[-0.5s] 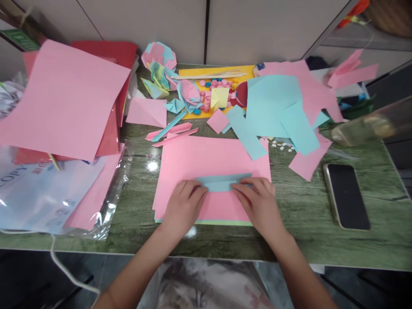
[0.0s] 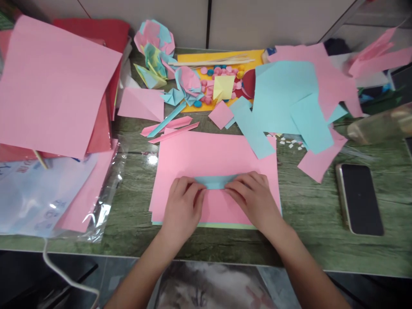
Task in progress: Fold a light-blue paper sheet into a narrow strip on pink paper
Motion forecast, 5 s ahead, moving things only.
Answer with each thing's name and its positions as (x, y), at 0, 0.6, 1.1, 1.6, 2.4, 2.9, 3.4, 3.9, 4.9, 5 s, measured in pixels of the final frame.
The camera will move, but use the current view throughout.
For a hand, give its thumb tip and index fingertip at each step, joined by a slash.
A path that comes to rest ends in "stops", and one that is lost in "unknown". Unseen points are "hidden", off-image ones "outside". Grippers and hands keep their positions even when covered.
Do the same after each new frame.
left hand: (201, 191)/(204, 190) (216, 218)/(214, 196) (219, 218)/(213, 193) (221, 222)/(216, 195) (221, 224)/(216, 196) (226, 227)/(216, 194) (224, 226)/(216, 196) (225, 218)/(216, 192) (230, 213)/(222, 187) (230, 213)/(224, 186)
right hand: (227, 190)/(226, 188) (226, 187)/(226, 187) (226, 185)/(230, 185) (226, 182)/(229, 184) (227, 183)/(230, 187) (226, 183)/(229, 185) (226, 182)/(230, 186) (228, 183)/(235, 186) (245, 182)/(252, 184) (245, 181)/(251, 184)

